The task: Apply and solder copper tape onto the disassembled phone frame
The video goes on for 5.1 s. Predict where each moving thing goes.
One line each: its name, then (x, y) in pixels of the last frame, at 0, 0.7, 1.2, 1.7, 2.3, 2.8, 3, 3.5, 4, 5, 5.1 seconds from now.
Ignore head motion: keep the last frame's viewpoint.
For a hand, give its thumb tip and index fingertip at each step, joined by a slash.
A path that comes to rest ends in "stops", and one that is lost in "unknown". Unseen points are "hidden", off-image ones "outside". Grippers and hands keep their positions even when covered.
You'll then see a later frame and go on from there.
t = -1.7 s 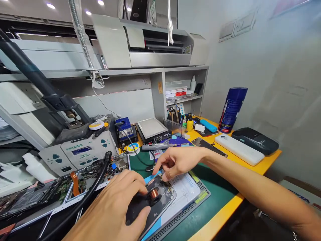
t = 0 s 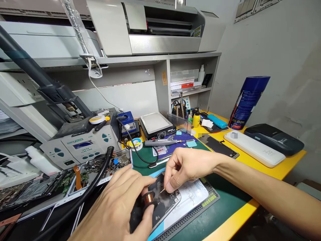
small spool of copper wire: (149, 199) (168, 203) stops
left hand: (147, 202)/(155, 186) (153, 184)/(157, 173) (165, 181)/(177, 201) (171, 191)/(174, 206) (171, 191)/(172, 215) (170, 191)/(168, 219) (173, 189)/(171, 216) (174, 192)/(177, 207) (169, 189)/(175, 211) (170, 187)/(175, 201) (170, 187)/(175, 201)
right hand: (171, 194)/(166, 192) (171, 198)/(167, 191) (181, 190)/(174, 185) (178, 189)/(174, 188) (176, 178)/(174, 178) (175, 187)/(176, 189) (174, 184)/(176, 185) (172, 179)/(174, 184) (170, 176)/(173, 181) stops

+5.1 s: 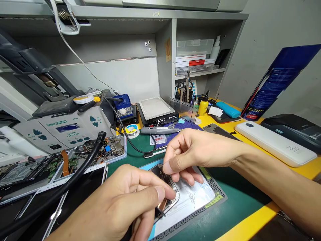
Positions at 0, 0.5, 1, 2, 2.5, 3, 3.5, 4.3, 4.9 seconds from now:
left hand: (165, 188)/(171, 203) (167, 189)/(173, 207) (166, 185)/(174, 207) (158, 189)/(173, 198) unknown
right hand: (167, 173)/(170, 177) (165, 171)/(169, 176) (164, 170)/(170, 176) (167, 168)/(169, 172) (166, 166)/(167, 170) (165, 166)/(166, 170) (165, 166)/(168, 170) (170, 163)/(175, 168) (170, 160)/(174, 164)

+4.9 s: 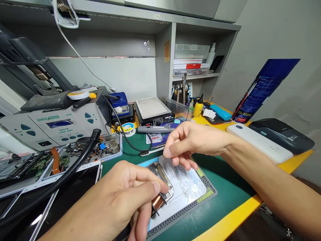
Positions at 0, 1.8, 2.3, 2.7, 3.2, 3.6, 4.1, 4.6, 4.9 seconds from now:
right hand: (167, 157)/(170, 161) (160, 151)/(168, 156) (161, 152)/(166, 157) (161, 152)/(166, 156) (158, 152)/(163, 154) (160, 149)/(166, 156) (162, 143)/(175, 153) (163, 131)/(166, 137) (169, 150)/(176, 154)

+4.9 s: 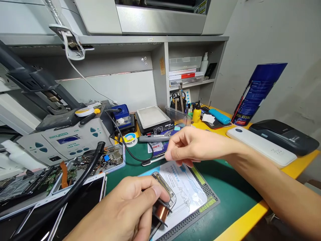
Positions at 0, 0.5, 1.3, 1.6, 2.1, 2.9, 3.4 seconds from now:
small spool of copper wire: (161, 213) (161, 213) (167, 164) (171, 133) (161, 147) (158, 163) (158, 175)
left hand: (162, 180)/(167, 204) (161, 179)/(166, 205) (136, 160)/(139, 158) (107, 139)/(120, 147) (109, 151)/(109, 148) (145, 171)/(149, 175) (146, 171)/(150, 176)
right hand: (167, 160)/(174, 163) (184, 222)/(175, 197) (169, 170)/(176, 159) (171, 133)/(176, 138) (161, 138)/(160, 151) (157, 153)/(156, 166) (169, 179)/(147, 165)

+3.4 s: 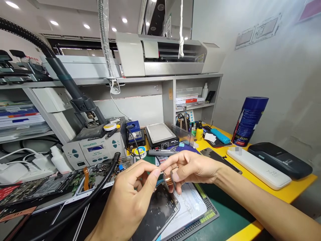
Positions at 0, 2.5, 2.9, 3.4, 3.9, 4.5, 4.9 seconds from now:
small spool of copper wire: (169, 178) (163, 183) (159, 179) (156, 179) (156, 179) (162, 176) (169, 175)
left hand: (160, 175)/(162, 180) (159, 166)/(160, 176) (153, 163)/(156, 171) (151, 161)/(155, 168) (149, 161)/(152, 167) (154, 162)/(157, 170) unknown
right hand: (176, 182)/(160, 171) (164, 180)/(165, 174) (161, 176)/(157, 171) (161, 174)/(152, 173) (158, 178)/(152, 174) (159, 177)/(155, 176) (163, 171)/(164, 176)

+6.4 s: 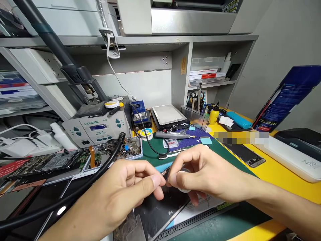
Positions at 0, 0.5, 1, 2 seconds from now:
left hand: (164, 177)/(163, 195) (159, 181)/(159, 190) (159, 183)/(158, 198) (164, 185)/(160, 206)

